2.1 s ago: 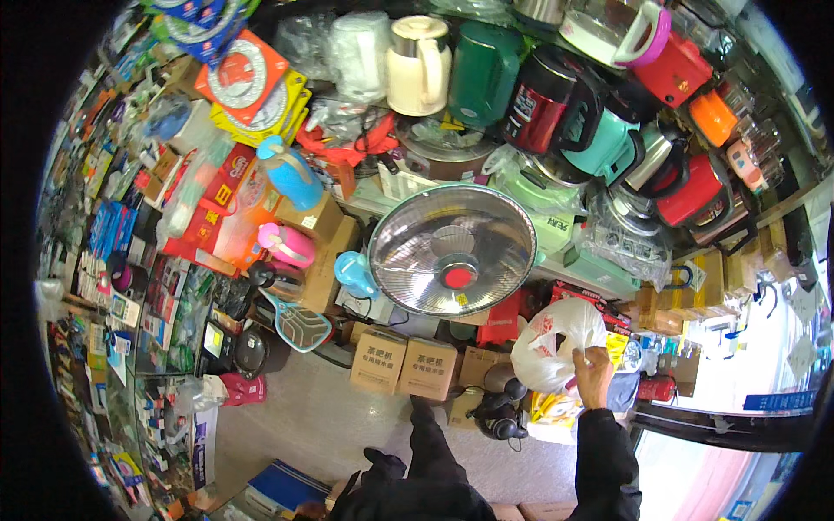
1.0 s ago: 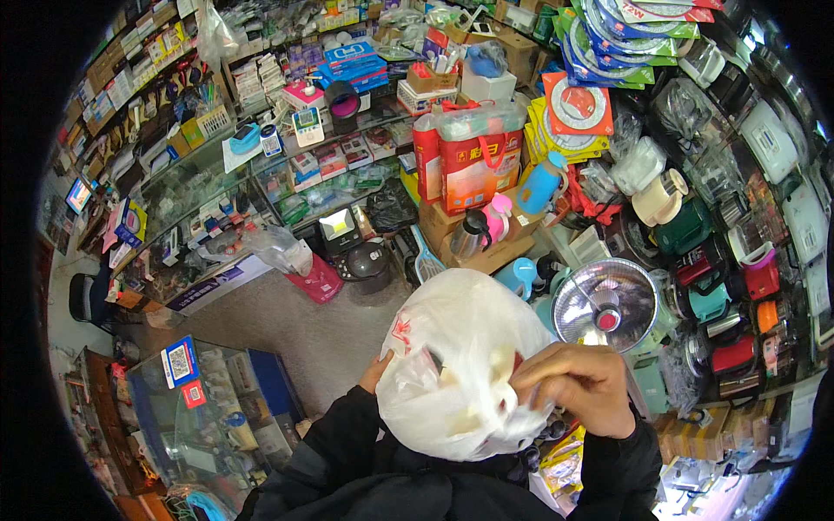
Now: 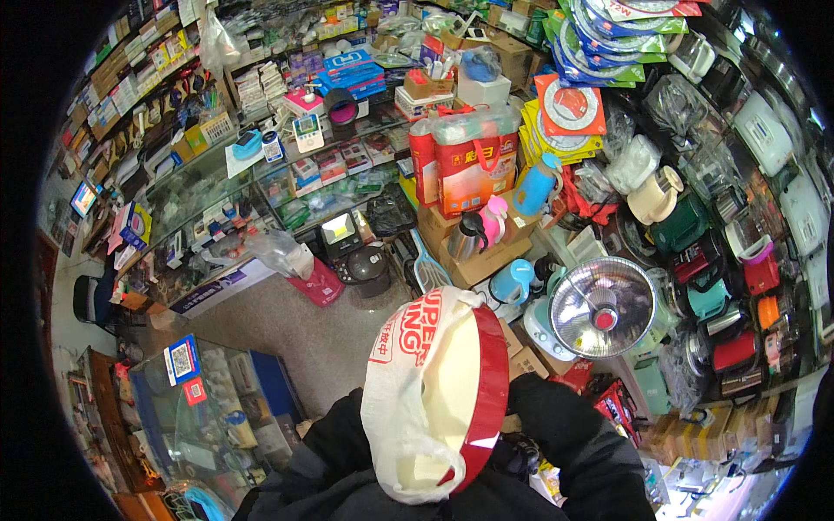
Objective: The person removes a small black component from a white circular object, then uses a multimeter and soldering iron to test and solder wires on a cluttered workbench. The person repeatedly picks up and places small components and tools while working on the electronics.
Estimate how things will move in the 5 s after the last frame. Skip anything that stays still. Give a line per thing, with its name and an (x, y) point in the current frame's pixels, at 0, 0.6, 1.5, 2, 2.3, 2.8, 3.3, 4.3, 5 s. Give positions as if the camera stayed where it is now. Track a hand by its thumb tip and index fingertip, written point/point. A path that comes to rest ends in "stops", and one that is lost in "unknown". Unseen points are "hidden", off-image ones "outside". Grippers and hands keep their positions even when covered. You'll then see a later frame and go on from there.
white plastic bag with red print: (401, 388) (415, 356) (274, 352) (201, 423) (189, 433) (101, 419) stops
round red-rimmed white wall clock: (459, 391) (435, 358) (307, 338) (221, 272) (174, 277) (127, 305) (88, 317) (89, 320) (91, 324)
small black AA battery: hidden hidden hidden (220, 266) (173, 275) (129, 306) (90, 313) (93, 319) (96, 329)
left hand: (395, 365)/(403, 358) (360, 339)/(361, 325) (240, 373)/(246, 369) (201, 471)/(201, 475) (178, 465)/(178, 467) (119, 347)/(123, 344) (103, 338)/(103, 352) (100, 340)/(101, 355) (106, 345)/(107, 359)
right hand: (452, 348)/(450, 343) (516, 332)/(497, 326) (346, 309)/(353, 289) (245, 223)/(251, 217) (187, 224)/(192, 222) (122, 243)/(127, 251) (119, 264)/(120, 277) (104, 269)/(101, 275) (103, 272)/(100, 279)

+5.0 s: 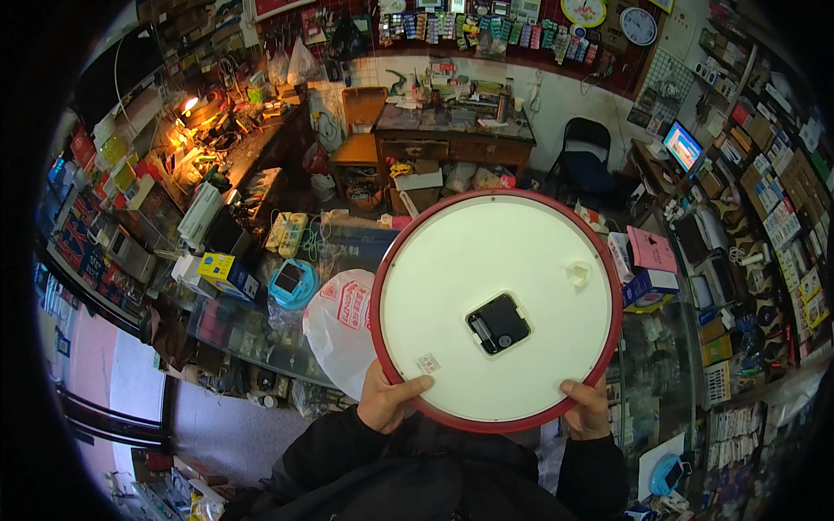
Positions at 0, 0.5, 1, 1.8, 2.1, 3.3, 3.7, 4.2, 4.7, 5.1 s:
round red-rimmed white wall clock: (495, 311) (449, 388) (418, 389) (405, 384) (406, 384) (407, 387) (410, 382) (427, 381) (458, 383) (460, 385)
small black AA battery: (482, 331) (452, 411) (430, 405) (424, 393) (425, 395) (578, 383) (556, 373) (542, 351) (555, 342) (568, 334)
left hand: (430, 383)/(427, 342) (373, 264)/(425, 278) (382, 318)/(402, 296) (372, 317)/(388, 296) (374, 317)/(390, 297) (321, 347)/(340, 292) (326, 342)/(342, 288) (368, 328)/(379, 310) (383, 345)/(400, 340) (385, 344)/(402, 340)
right hand: (566, 387)/(572, 335) (533, 337)/(508, 331) (495, 347)/(494, 329) (426, 408)/(435, 370) (428, 410)/(432, 372) (590, 391)/(589, 361) (549, 381)/(558, 349) (528, 345)/(527, 335) (543, 326)/(544, 311) (553, 324)/(555, 310)

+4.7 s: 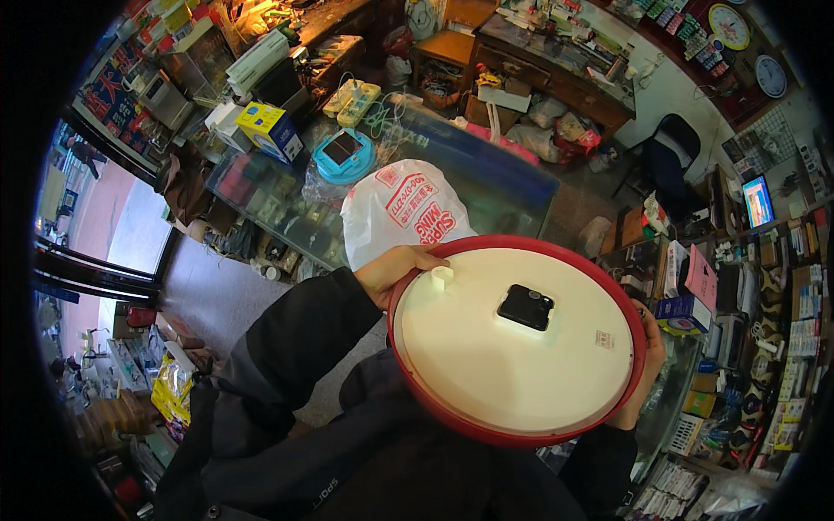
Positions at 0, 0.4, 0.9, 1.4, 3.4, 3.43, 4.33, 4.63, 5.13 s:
round red-rimmed white wall clock: (517, 339) (520, 343) (527, 339) (532, 326) (471, 319) (471, 319) (459, 332) (460, 344) (459, 351)
small black AA battery: (634, 339) (653, 339) (679, 337) hidden (511, 366) (512, 365) hidden hidden hidden
left hand: (447, 264)/(463, 262) (449, 264)/(466, 264) (463, 248)/(474, 244) (436, 224)/(459, 202) (462, 229)/(458, 234) (462, 230)/(457, 235) (478, 246)/(468, 242) (505, 269)/(486, 266) (502, 277)/(482, 270)
right hand: (629, 316)/(632, 300) (643, 320)/(646, 304) (671, 337)/(673, 318) (642, 448)/(667, 422) (480, 356)/(485, 348) (480, 356)/(485, 349) (523, 362)/(501, 349) (515, 374)/(498, 366) (517, 382)/(495, 373)

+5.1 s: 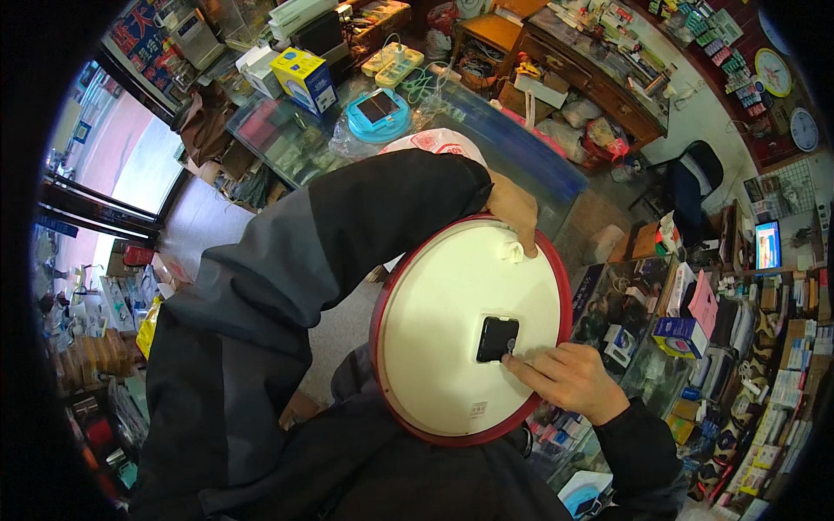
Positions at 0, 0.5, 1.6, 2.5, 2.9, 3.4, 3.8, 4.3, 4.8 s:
round red-rimmed white wall clock: (472, 331) (470, 333) (439, 210) (451, 192) stops
small black AA battery: hidden hidden (571, 359) (698, 313) (706, 282) (713, 175) (686, 109) (634, 41) outside
left hand: (531, 262)/(509, 252) (529, 263)/(508, 254) (386, 203)/(387, 201) (696, 315)/(700, 301) (708, 276)/(705, 280) (711, 167)/(710, 178) (687, 110)/(685, 114) (633, 44)/(632, 48) outside
right hand: (533, 371)/(514, 358) (524, 369)/(511, 359) (564, 359)/(566, 345) (694, 321)/(699, 314) (701, 290)/(710, 273) (708, 174)/(714, 161) (684, 109)/(686, 96) (638, 39)/(635, 28) outside

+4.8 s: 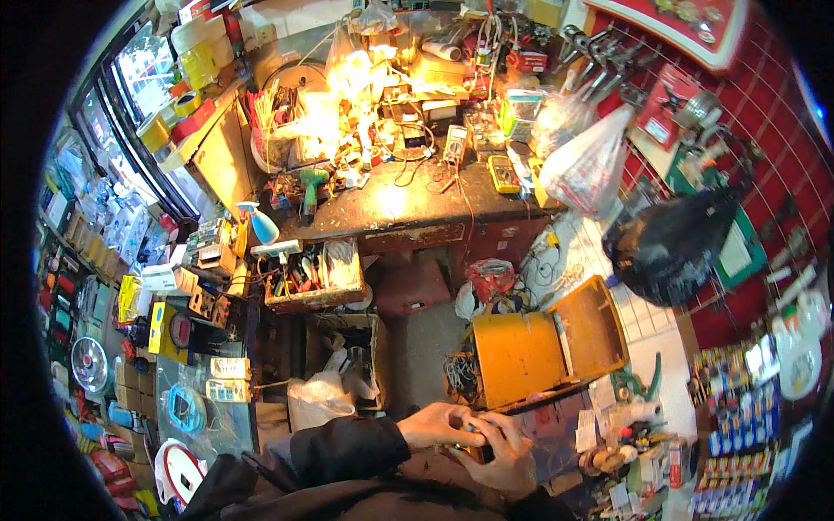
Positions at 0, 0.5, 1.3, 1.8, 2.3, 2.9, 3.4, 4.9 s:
small black AA battery: (470, 435) (408, 272) hidden hidden hidden hidden hidden hidden
test probe with red lead: hidden hidden hidden hidden hidden hidden (526, 292) (498, 221)
left hand: (477, 439)/(471, 436) (414, 275)/(411, 275) (420, 201)/(422, 204) (446, 203)/(445, 198) (430, 202)/(430, 201) (452, 163)/(455, 172) (394, 158)/(396, 164) (452, 156)/(451, 153)
right hand: (456, 446)/(474, 420) (427, 285)/(428, 256) (462, 211)/(468, 210) (468, 198)/(472, 196) (468, 205)/(476, 205) (463, 202)/(463, 210) (536, 279)/(542, 287) (490, 218)/(487, 229)

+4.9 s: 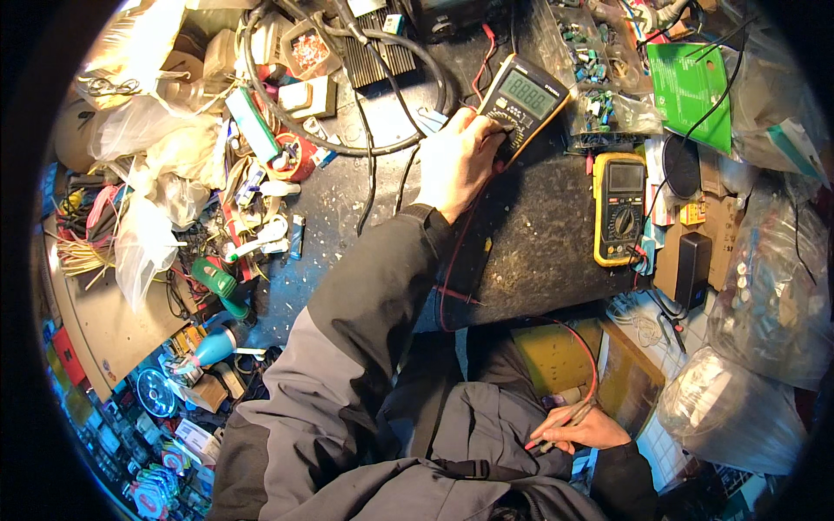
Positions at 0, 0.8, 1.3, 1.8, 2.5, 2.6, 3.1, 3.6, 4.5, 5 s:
small black AA battery: hidden (480, 281) (483, 335) (484, 332) (477, 334) (477, 335) (481, 327) (462, 343) hidden hidden
test probe with red lead: (558, 429) (574, 327) (547, 339) (550, 323) (526, 278) (527, 276) (526, 267) (513, 283) hidden hidden
test probe with black lead: (567, 434) (579, 349) (549, 371) (546, 367) (528, 379) (530, 380) (535, 374) (529, 359) hidden hidden
left hand: (501, 139)/(497, 129) (488, 289)/(491, 252) (489, 354)/(494, 323) (490, 342)/(481, 318) (472, 308)/(474, 307) (472, 309)/(473, 306) (473, 305)/(472, 302) (461, 324)/(459, 313) (271, 402)/(268, 394) (190, 392)/(190, 390)
right hand: (546, 434)/(536, 438) (581, 324)/(561, 317) (554, 342)/(540, 326) (553, 340)/(537, 322) (523, 373)/(520, 370) (523, 373)/(520, 369) (525, 368)/(524, 360) (534, 342)/(526, 315) (393, 257)/(394, 255) (404, 280)/(404, 278)

